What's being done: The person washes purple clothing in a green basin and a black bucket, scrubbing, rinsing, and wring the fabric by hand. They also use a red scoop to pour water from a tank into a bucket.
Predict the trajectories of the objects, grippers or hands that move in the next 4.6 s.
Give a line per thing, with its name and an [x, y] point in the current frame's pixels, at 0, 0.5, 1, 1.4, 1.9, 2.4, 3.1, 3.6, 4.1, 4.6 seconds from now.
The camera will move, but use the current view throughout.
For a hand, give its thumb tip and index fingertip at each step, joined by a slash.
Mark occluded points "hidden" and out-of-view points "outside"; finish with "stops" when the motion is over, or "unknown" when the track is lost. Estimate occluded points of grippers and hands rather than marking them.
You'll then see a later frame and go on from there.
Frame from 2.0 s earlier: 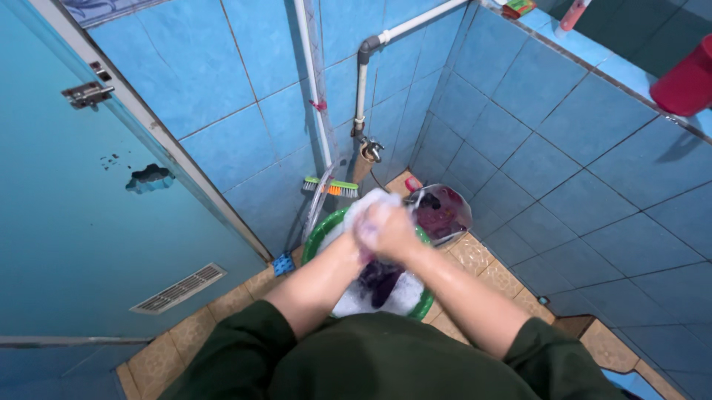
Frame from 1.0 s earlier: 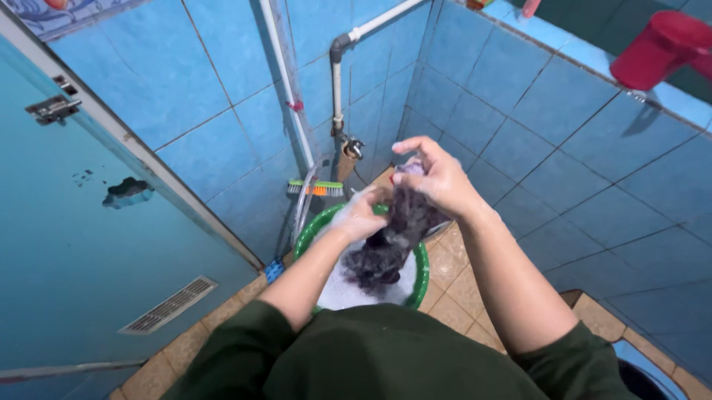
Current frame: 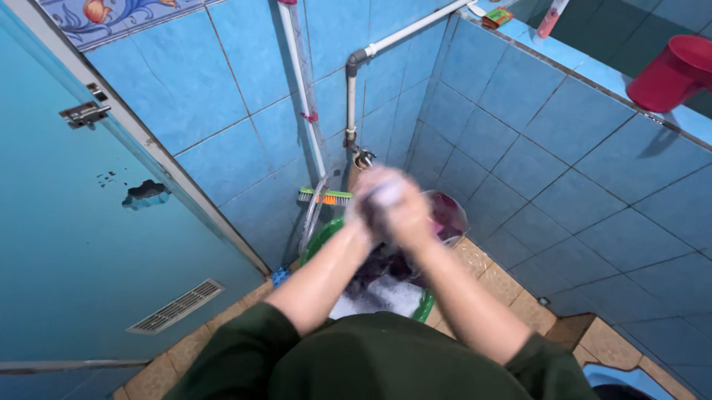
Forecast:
purple garment: [382, 236] [379, 267] [393, 232] [386, 230] [390, 247] [383, 238] [388, 239] [367, 265] [379, 252] [395, 217]
left hand: [375, 176]/[378, 190] [379, 188]/[389, 200] [373, 206]/[382, 194] [367, 179]/[369, 176] [385, 184]/[391, 188] [394, 188]/[397, 195] [389, 211]/[392, 207] [377, 173]/[388, 189] [378, 180]/[390, 190] [353, 215]/[343, 209]
right hand: [386, 200]/[383, 182] [368, 211]/[372, 208] [415, 195]/[413, 186] [403, 237]/[406, 207] [370, 195]/[380, 186] [399, 184]/[412, 191] [396, 213]/[407, 179] [358, 202]/[365, 192] [375, 197]/[384, 201] [449, 139]/[457, 138]

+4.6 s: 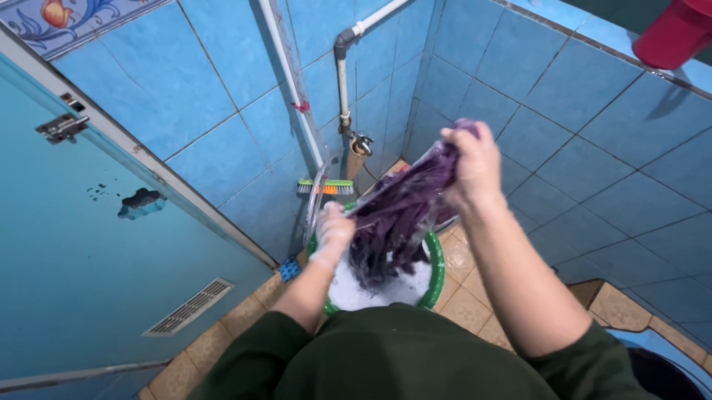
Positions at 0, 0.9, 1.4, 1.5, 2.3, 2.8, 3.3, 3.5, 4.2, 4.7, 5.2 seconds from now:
purple garment: [398, 213] [377, 249] [386, 255] [391, 244] [401, 223] [398, 225] [383, 244] [380, 258] [357, 233] [364, 281] [375, 244]
left hand: [355, 213]/[345, 207] [332, 211]/[364, 179] [387, 176]/[395, 189] [407, 188]/[408, 204] [390, 208]/[346, 152] [357, 174]/[371, 180] [385, 178]/[400, 182] [384, 182]/[398, 187] [316, 178]/[345, 176] [329, 274]/[333, 282] [406, 265]/[393, 237]
right hand: [448, 130]/[457, 127] [354, 209]/[357, 198] [381, 195]/[395, 204] [406, 170]/[417, 179] [449, 196]/[447, 195] [435, 177]/[435, 179] [381, 183]/[388, 188] [355, 205]/[369, 211] [381, 256]/[375, 255] [398, 313]/[394, 294] [399, 235]/[401, 221]

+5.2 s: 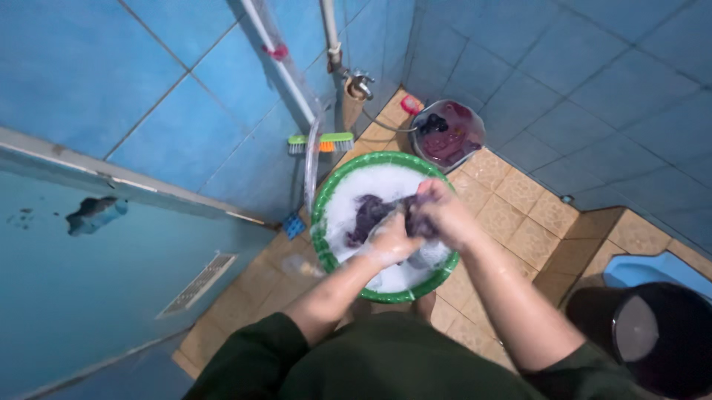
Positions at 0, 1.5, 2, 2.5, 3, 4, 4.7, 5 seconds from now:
purple garment: [389, 218] [415, 259] [415, 209] [414, 215] [403, 243] [422, 208] [421, 241] [412, 268]
left hand: [427, 240]/[410, 206] [401, 169]/[420, 161] [364, 209]/[354, 203] [361, 160]/[372, 154] [389, 164]/[414, 167] [384, 190]/[374, 182] [401, 162]/[422, 171] [409, 164]/[425, 165]
right hand: [418, 209]/[420, 191] [379, 227]/[391, 221] [472, 112]/[479, 118] [439, 198]/[433, 179] [386, 183]/[395, 186] [508, 109]/[521, 103] [407, 155]/[419, 170] [390, 223]/[398, 228]

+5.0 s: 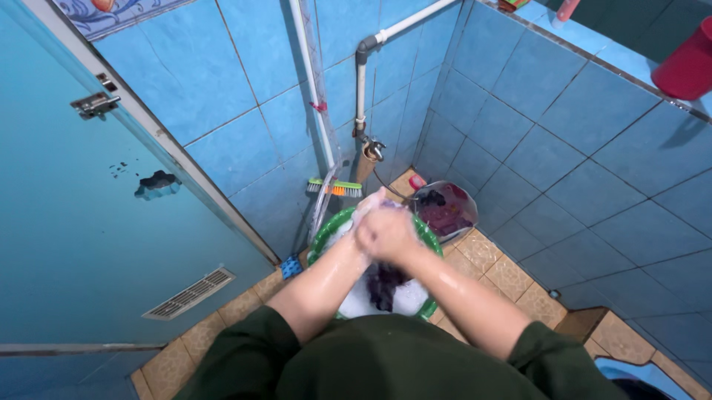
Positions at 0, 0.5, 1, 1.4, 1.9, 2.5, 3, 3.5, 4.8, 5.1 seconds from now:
purple garment: [385, 267] [400, 241] [392, 228] [383, 252] [386, 261] [362, 252] [366, 261] [379, 238] [354, 237] [368, 215]
left hand: [389, 185]/[402, 188] [389, 205]/[393, 183] [393, 186]/[392, 190] [379, 176]/[393, 184] [386, 186]/[404, 199] [333, 241]/[323, 230] [320, 275]/[321, 271] [393, 282]/[376, 269] [303, 206]/[294, 207] [289, 178]/[318, 171]
right hand: [368, 221]/[375, 228] [410, 208]/[412, 208] [417, 233]/[427, 205] [361, 238]/[359, 226] [379, 206]/[389, 212] [371, 225]/[369, 217] [392, 301]/[395, 290] [388, 191]/[385, 204] [419, 215]/[416, 206] [410, 173]/[395, 148]

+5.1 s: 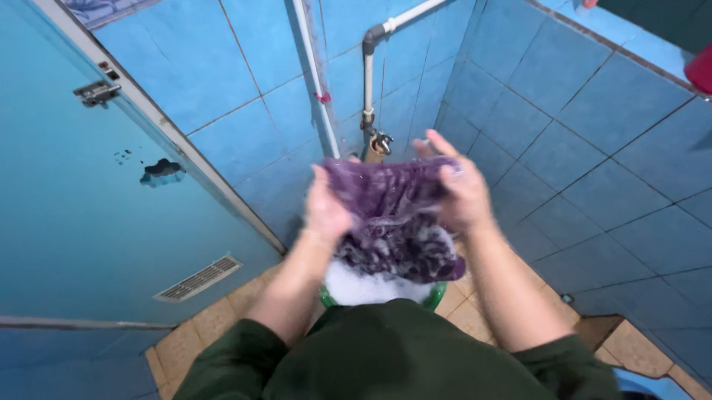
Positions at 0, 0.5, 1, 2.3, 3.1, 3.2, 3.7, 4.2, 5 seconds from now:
purple garment: [392, 213] [401, 251] [386, 226] [370, 270] [384, 234] [380, 245] [396, 235] [385, 230] [410, 224]
left hand: [316, 170]/[344, 166] [403, 180]/[403, 185] [327, 205]/[333, 183] [334, 256]/[339, 264] [387, 209]/[377, 220] [373, 199]/[384, 209] [391, 226]/[389, 219] [351, 212]/[347, 210] [389, 193]/[388, 196]
right hand: [440, 175]/[426, 148] [376, 216]/[390, 222] [448, 198]/[460, 188] [398, 279]/[401, 283] [398, 221]/[402, 221] [373, 242]/[379, 226] [401, 195]/[395, 191] [458, 160]/[451, 177] [456, 154]/[458, 159]

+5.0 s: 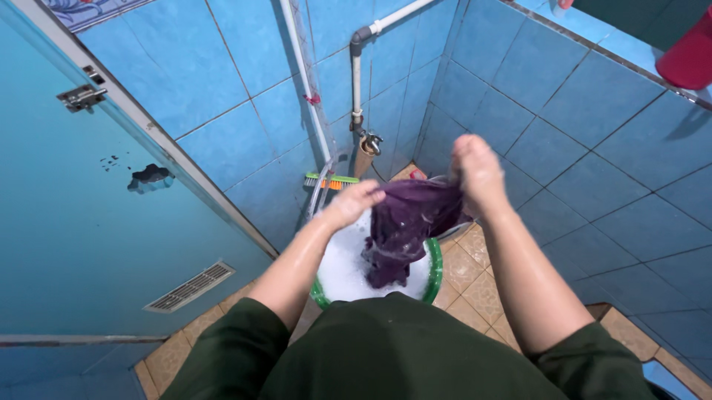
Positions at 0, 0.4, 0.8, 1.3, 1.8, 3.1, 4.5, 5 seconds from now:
purple garment: [405, 222] [382, 218] [386, 250] [387, 230] [374, 225] [371, 173] [383, 225] [376, 203]
left hand: [382, 192]/[381, 196] [337, 169]/[361, 172] [379, 181]/[384, 189] [359, 241]/[346, 236] [362, 165]/[371, 171] [338, 133]/[373, 126] [382, 187]/[395, 189] [365, 163]/[390, 162]
right hand: [447, 150]/[448, 154] [396, 182]/[388, 167] [367, 192]/[375, 196] [416, 160]/[435, 148] [369, 197]/[368, 175] [409, 234]/[401, 204] [382, 191]/[385, 188] [407, 150]/[397, 152]

